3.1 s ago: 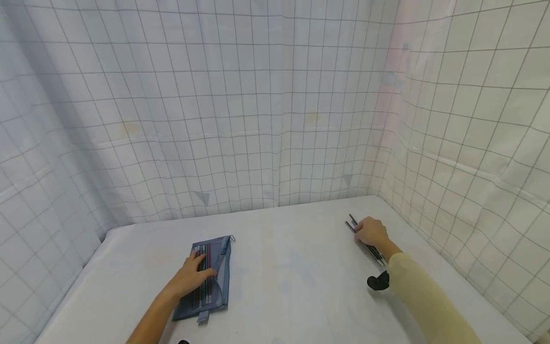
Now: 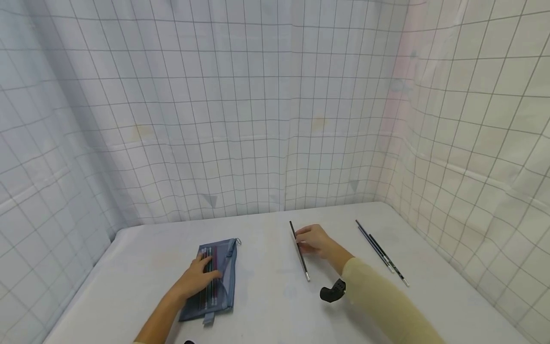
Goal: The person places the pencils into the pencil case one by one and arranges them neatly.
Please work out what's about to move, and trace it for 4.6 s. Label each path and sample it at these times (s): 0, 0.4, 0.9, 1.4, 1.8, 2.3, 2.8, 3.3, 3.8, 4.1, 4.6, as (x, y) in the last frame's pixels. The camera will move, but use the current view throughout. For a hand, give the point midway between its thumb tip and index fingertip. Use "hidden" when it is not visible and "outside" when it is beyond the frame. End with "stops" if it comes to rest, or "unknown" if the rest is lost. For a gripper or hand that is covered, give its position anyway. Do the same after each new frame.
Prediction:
dark pencil with white eraser: (300, 250) (287, 255) (271, 259) (253, 267) (242, 272) (232, 272) (222, 271) hidden hidden hidden hidden
right hand: (286, 238) (275, 241) (259, 245) (240, 253) (229, 258) (223, 257) (218, 257) (215, 257) (221, 252) (225, 248) (241, 242)

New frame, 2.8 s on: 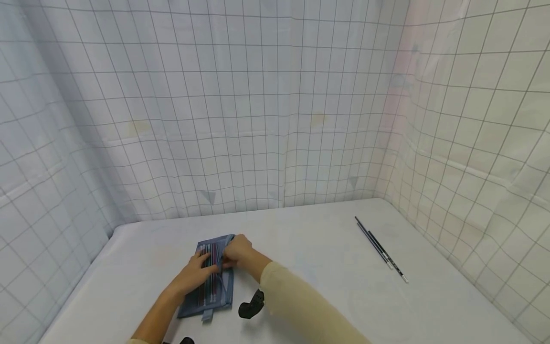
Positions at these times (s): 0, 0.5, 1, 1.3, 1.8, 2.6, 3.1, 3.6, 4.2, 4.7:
right hand: (216, 255) (213, 254) (220, 250) (223, 246) (240, 239) (265, 231) (286, 225) (299, 224) (328, 219) (345, 221)

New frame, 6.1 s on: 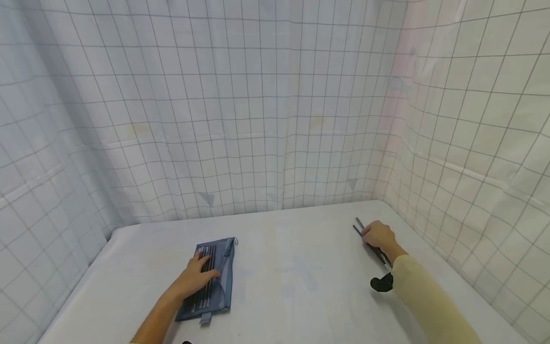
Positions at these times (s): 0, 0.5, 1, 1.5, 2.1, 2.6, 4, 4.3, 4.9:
dark pencil with white eraser: (371, 247) (368, 243) (356, 240) (340, 241) (328, 242) (306, 246) (244, 268) (234, 274) (221, 273)
right hand: (355, 237) (350, 232) (341, 228) (325, 228) (313, 229) (293, 234) (233, 255) (223, 259) (216, 255)

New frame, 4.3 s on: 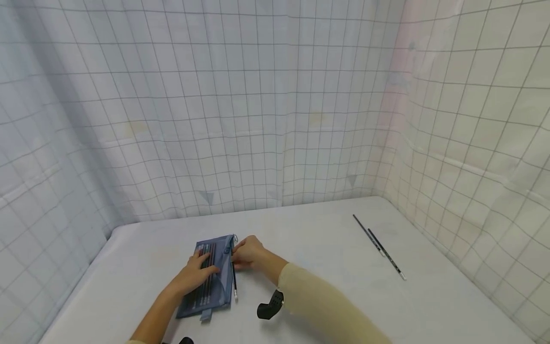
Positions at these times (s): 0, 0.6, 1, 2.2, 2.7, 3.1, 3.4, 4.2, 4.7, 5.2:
dark pencil with white eraser: (234, 271) (221, 270) hidden hidden hidden hidden hidden hidden hidden hidden
right hand: (223, 256) (216, 253) (215, 253) (243, 237) (257, 235) (272, 230) (288, 227) (321, 225) (347, 221) (359, 231)

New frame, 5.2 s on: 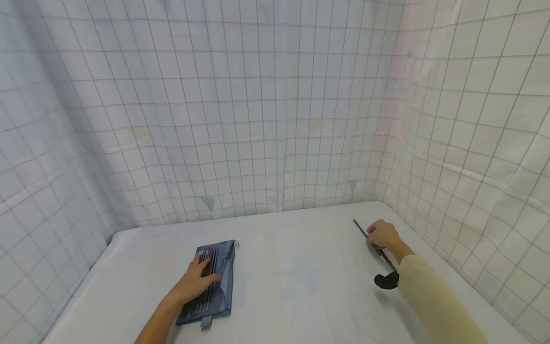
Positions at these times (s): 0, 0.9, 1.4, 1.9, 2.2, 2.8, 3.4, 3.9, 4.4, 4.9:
dark pencil with white eraser: (369, 240) (368, 234) (359, 233) (334, 236) (325, 239) (316, 243) (297, 248) (282, 252) (265, 256) (247, 270)
right hand: (360, 235) (358, 231) (348, 229) (325, 232) (316, 236) (306, 238) (287, 244) (272, 248) (255, 251) (237, 265)

